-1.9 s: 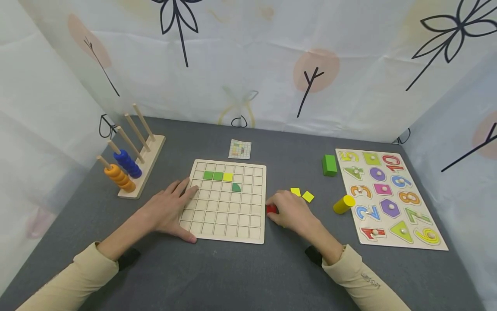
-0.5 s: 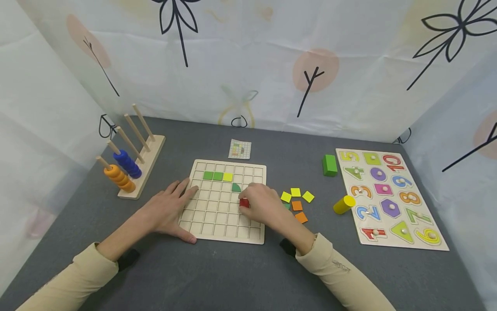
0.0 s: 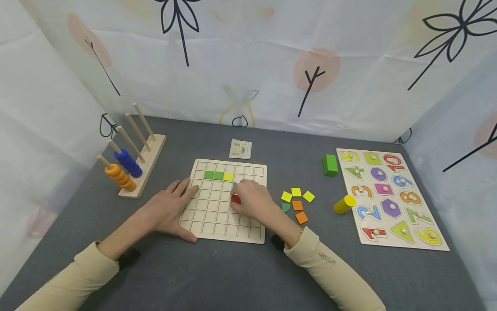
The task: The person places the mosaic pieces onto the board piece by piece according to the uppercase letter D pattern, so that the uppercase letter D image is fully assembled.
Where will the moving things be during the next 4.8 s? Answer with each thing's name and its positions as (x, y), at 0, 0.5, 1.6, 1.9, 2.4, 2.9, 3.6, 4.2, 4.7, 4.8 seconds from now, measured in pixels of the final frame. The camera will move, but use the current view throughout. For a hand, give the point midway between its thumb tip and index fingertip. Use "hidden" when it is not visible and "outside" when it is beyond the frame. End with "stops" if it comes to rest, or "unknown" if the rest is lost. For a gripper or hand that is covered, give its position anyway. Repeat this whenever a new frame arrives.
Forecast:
right hand: (232, 202) (232, 200) (234, 199) (235, 197) (256, 196) (276, 202) (281, 209) (275, 210) (270, 209) (270, 209)

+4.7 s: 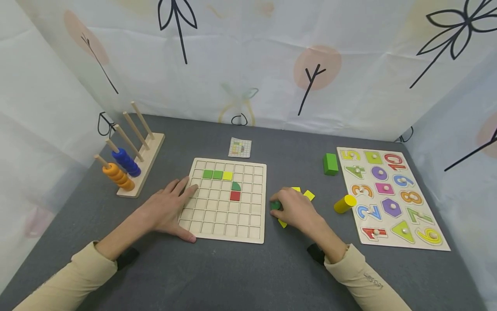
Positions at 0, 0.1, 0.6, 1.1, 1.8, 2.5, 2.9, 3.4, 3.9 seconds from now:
green quarter-circle tile: (276, 206) (276, 206) (270, 204) (248, 205) (232, 206) stops
right hand: (270, 209) (270, 209) (264, 208) (242, 208) (226, 210) (234, 209) (232, 208) (232, 207) (253, 208)

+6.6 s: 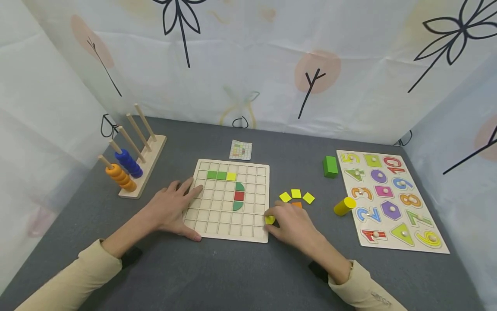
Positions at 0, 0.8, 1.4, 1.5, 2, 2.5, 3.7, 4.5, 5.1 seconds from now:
yellow quarter-circle tile: (269, 219) (239, 215) (225, 214) stops
left hand: (199, 211) (201, 210) (201, 210) (201, 210) (201, 210) (200, 210) (195, 203) stops
right hand: (264, 224) (232, 220) (219, 220) (219, 220) (225, 216) (222, 217) (263, 207) (293, 208) (289, 210)

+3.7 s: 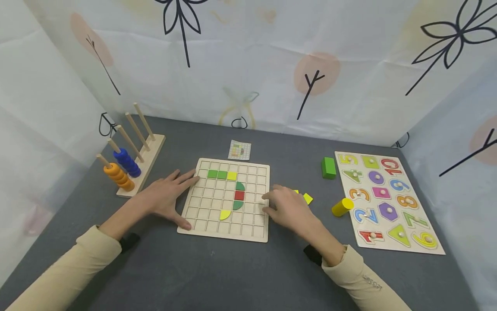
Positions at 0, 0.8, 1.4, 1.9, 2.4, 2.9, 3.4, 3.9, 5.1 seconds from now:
orange square tile: hidden (295, 207) (293, 208) (278, 207) (255, 205) (229, 208) (215, 215) stops
right hand: (262, 207) (292, 209) (288, 210) (273, 210) (249, 209) (224, 210) (212, 218) stops

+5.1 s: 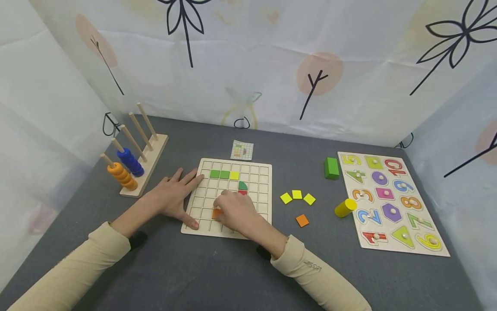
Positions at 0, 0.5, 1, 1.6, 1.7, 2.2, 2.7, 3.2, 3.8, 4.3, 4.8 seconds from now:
orange square tile: (302, 220) (302, 220) (302, 220) (302, 220) (302, 220) (302, 220) (301, 220) (295, 220) (291, 220) (272, 214) (247, 211)
right hand: (214, 215) (234, 213) (269, 215) (291, 221) (292, 222) (296, 225) (294, 223) (290, 222) (286, 221) (268, 217) (242, 214)

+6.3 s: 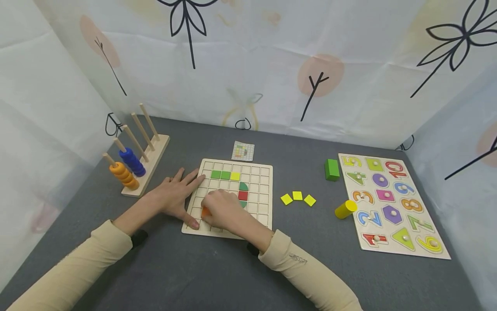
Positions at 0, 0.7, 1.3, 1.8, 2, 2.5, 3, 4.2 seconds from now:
yellow square tile: (287, 200) (287, 200) (287, 200) (287, 199) (287, 199) (287, 198) (284, 200) (272, 200)
right hand: (202, 215) (202, 216) (211, 203) (248, 191) (264, 190) (280, 199) (280, 203) (267, 202)

